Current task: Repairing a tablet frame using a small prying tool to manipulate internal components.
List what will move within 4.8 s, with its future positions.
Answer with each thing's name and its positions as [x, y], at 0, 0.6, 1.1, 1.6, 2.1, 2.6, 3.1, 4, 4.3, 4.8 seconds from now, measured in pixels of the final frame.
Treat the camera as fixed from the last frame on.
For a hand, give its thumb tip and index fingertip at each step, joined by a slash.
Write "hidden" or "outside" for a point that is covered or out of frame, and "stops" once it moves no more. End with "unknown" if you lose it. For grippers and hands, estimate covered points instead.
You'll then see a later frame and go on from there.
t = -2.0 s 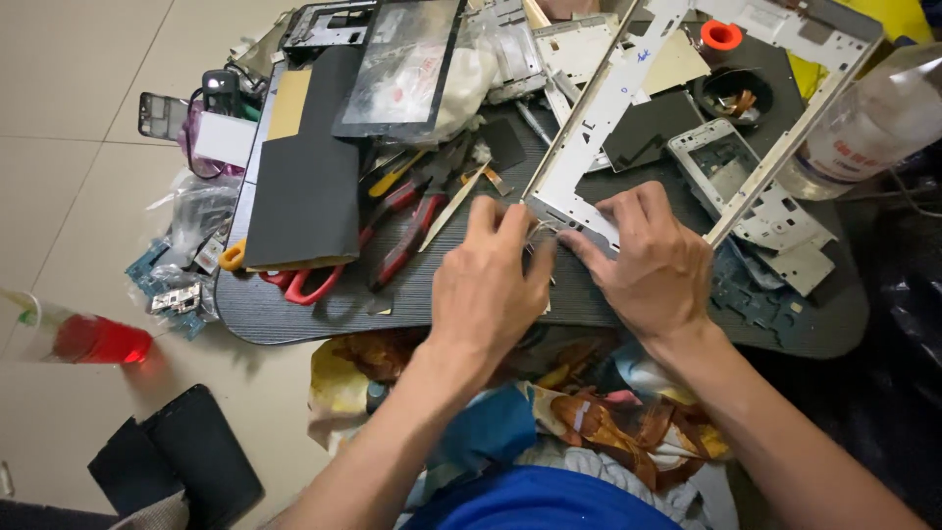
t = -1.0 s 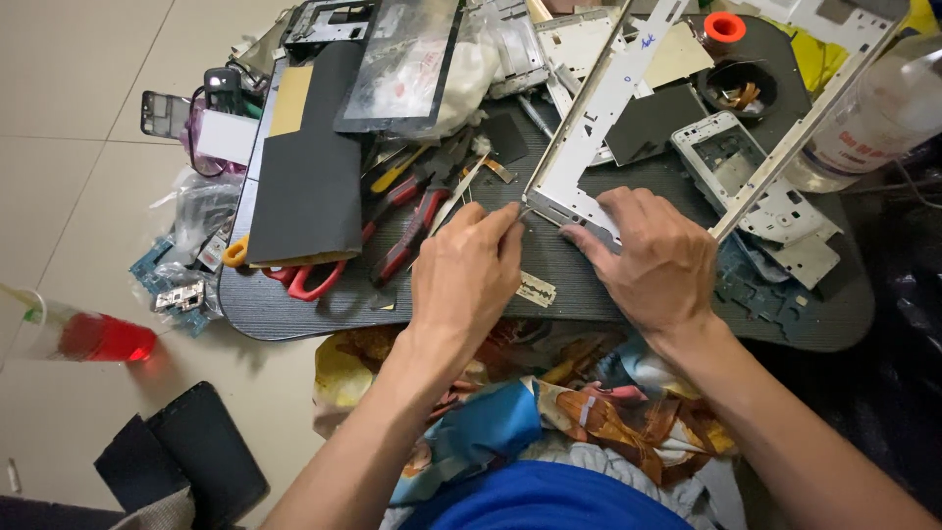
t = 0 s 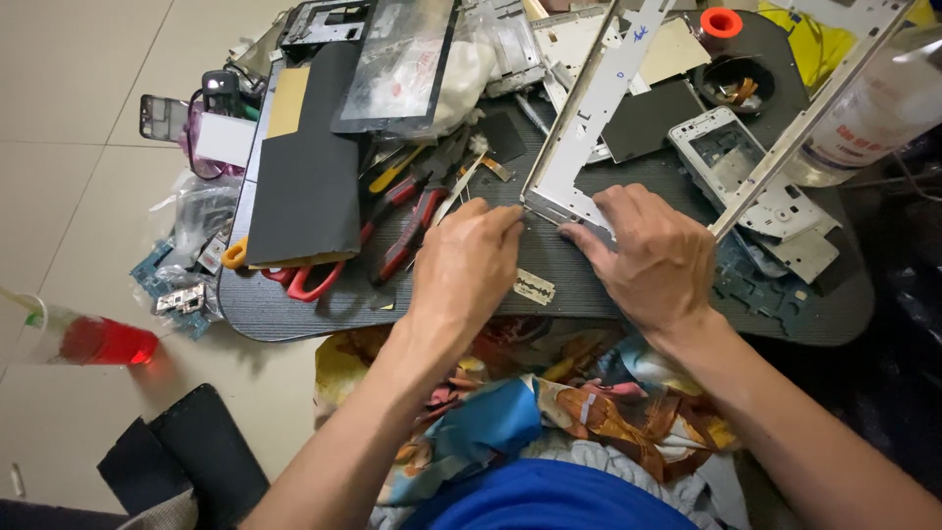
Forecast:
white and silver tablet frame: [715, 88] [711, 92] [713, 92] [711, 94] [709, 96] [708, 98] [696, 105] [693, 105] [691, 107] [687, 112]
curved metal tweezers: [521, 216] [529, 223] [525, 217] [523, 216] [526, 223] [520, 218] [526, 226] [505, 232] stops
left hand: [514, 227]/[522, 216] [520, 234]/[532, 227] [518, 228]/[524, 221] [517, 230]/[523, 218] [526, 235]/[531, 224] [516, 229]/[522, 221] [524, 239]/[528, 231] [525, 233]/[508, 243] [519, 230]/[508, 244] [514, 227]/[500, 237]

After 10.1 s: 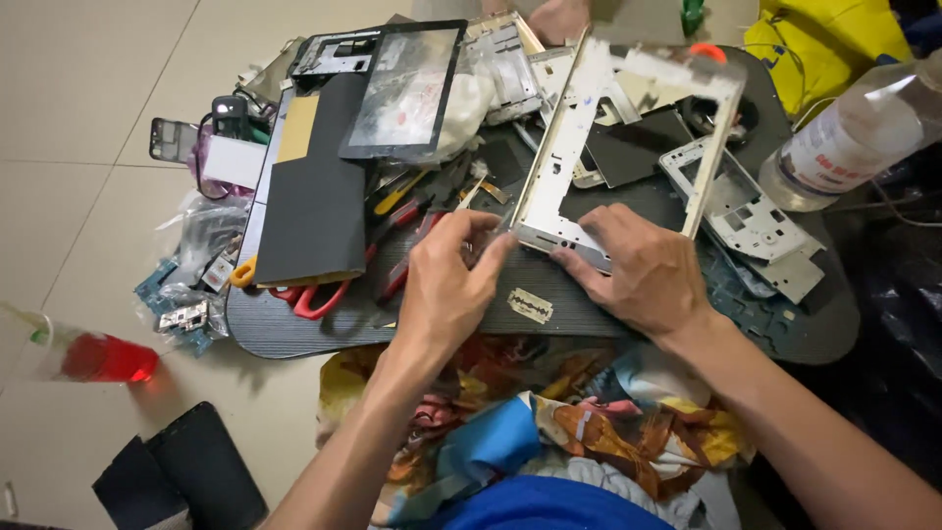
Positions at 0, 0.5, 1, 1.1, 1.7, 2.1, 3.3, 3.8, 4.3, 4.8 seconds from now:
left hand: [514, 241]/[501, 231] [501, 228]/[499, 229] [493, 231]/[483, 236] [496, 229]/[484, 236] [497, 231]/[484, 231] [499, 229]/[484, 233] [501, 225]/[481, 238] [500, 228]/[486, 232] stops

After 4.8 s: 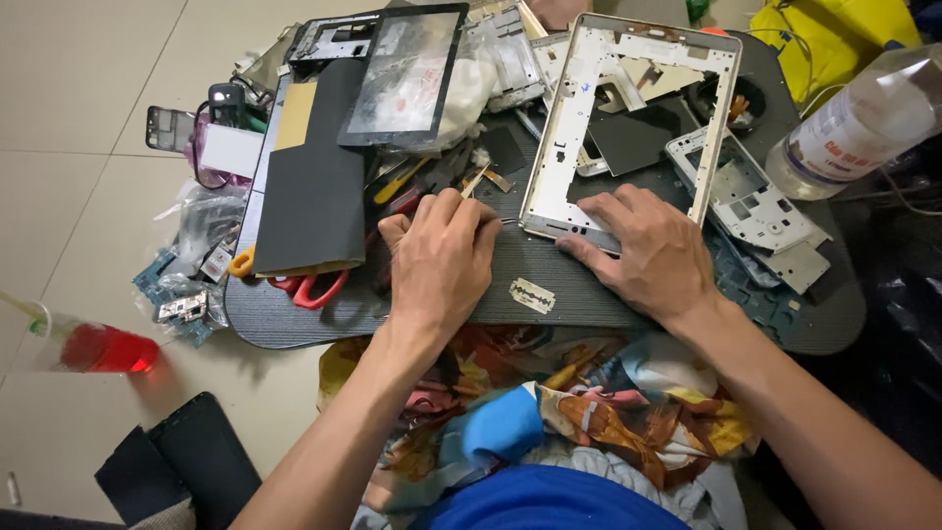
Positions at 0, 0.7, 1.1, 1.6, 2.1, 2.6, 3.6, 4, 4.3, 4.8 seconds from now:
white and silver tablet frame: [631, 132] [631, 133] [630, 137] [639, 126] [629, 141] [640, 129] [624, 145] [625, 142] [617, 150] [614, 154]
curved metal tweezers: [496, 222] [490, 227] [486, 228] [493, 229] [498, 227] [471, 202] [480, 204] [472, 198] [464, 178] [467, 174]
left hand: [498, 220]/[486, 221] [501, 231]/[490, 224] [495, 239]/[489, 224] [496, 236]/[493, 223] [500, 224]/[494, 220] [482, 206]/[468, 195] [483, 219]/[479, 199] [468, 208]/[467, 192] [471, 197]/[458, 167] [470, 186]/[459, 176]

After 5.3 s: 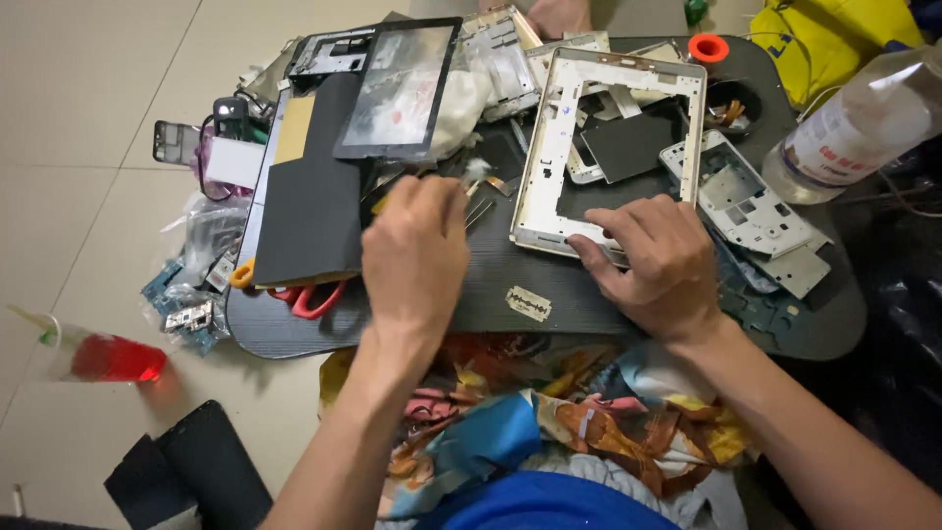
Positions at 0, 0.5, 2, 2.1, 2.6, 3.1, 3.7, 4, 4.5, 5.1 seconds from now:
curved metal tweezers: [467, 193] [529, 250] [519, 247] stops
small white cotton wad: [477, 169] [566, 231] [563, 230] [563, 231] [559, 226] [559, 227] [557, 235] [558, 231] [552, 225] [549, 222]
clear plastic bottle with nozzle: [851, 132] [851, 132] [851, 132] [851, 132] [851, 132] [851, 132] [851, 132] [851, 132] [851, 132] [870, 122]
left hand: [457, 202]/[457, 196] [535, 258]/[535, 251] [532, 260]/[530, 245] [534, 259]/[532, 246] [527, 256]/[527, 248] [531, 254]/[526, 241] [524, 258]/[525, 251] [532, 253]/[527, 241] [524, 257]/[525, 244] [519, 252]/[518, 242]
right hand: [574, 234]/[592, 214] [583, 233]/[591, 228] [558, 227]/[567, 219] [560, 229]/[569, 223] [554, 233]/[562, 208] [562, 226]/[564, 220] [561, 234]/[558, 215] [565, 227]/[563, 218] [563, 244]/[573, 210] [817, 136]/[940, 100]

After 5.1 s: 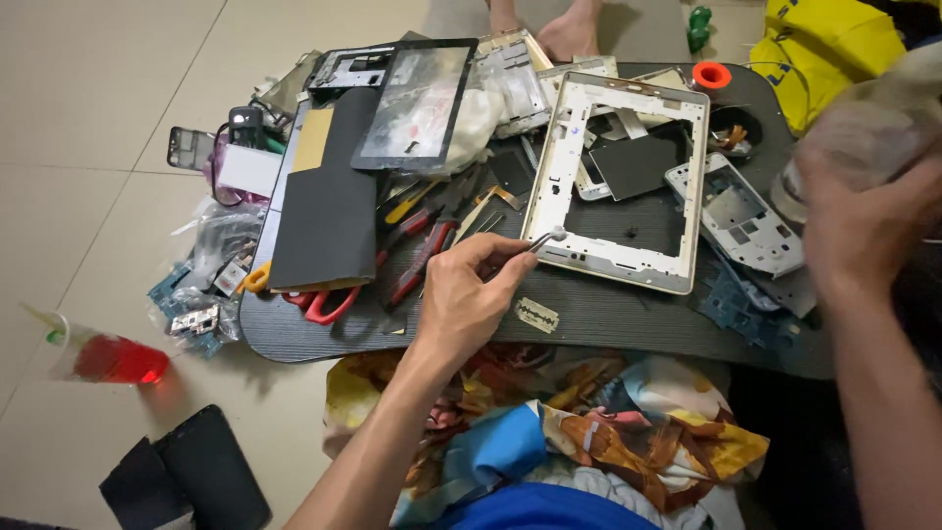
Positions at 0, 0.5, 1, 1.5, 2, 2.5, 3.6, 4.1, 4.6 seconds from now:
curved metal tweezers: [527, 250] [524, 254] [530, 257] [529, 257] [531, 257] [531, 259] [529, 277] [530, 271] [504, 267]
small white cotton wad: [558, 234] [555, 236] [561, 242] [562, 242] [561, 242] [563, 245] [565, 266] [555, 261] [534, 261]
clear plastic bottle with nozzle: [861, 150] [722, 208] [692, 219] [694, 215] [695, 216] [831, 143] [838, 160] stops
left hand: [527, 262]/[527, 253] [523, 264]/[525, 257] [528, 269]/[530, 258] [527, 270]/[529, 256] [528, 270]/[530, 257] [529, 272]/[531, 259] [535, 283]/[534, 275] [532, 280]/[532, 277] [508, 277]/[509, 272]
right hand: [812, 161]/[926, 132] [666, 219]/[717, 156] [677, 245]/[664, 178] [683, 226]/[664, 183] [681, 240]/[663, 185] [763, 167]/[878, 101] [583, 271]/[604, 237] [578, 275]/[594, 242] [576, 277]/[594, 245]

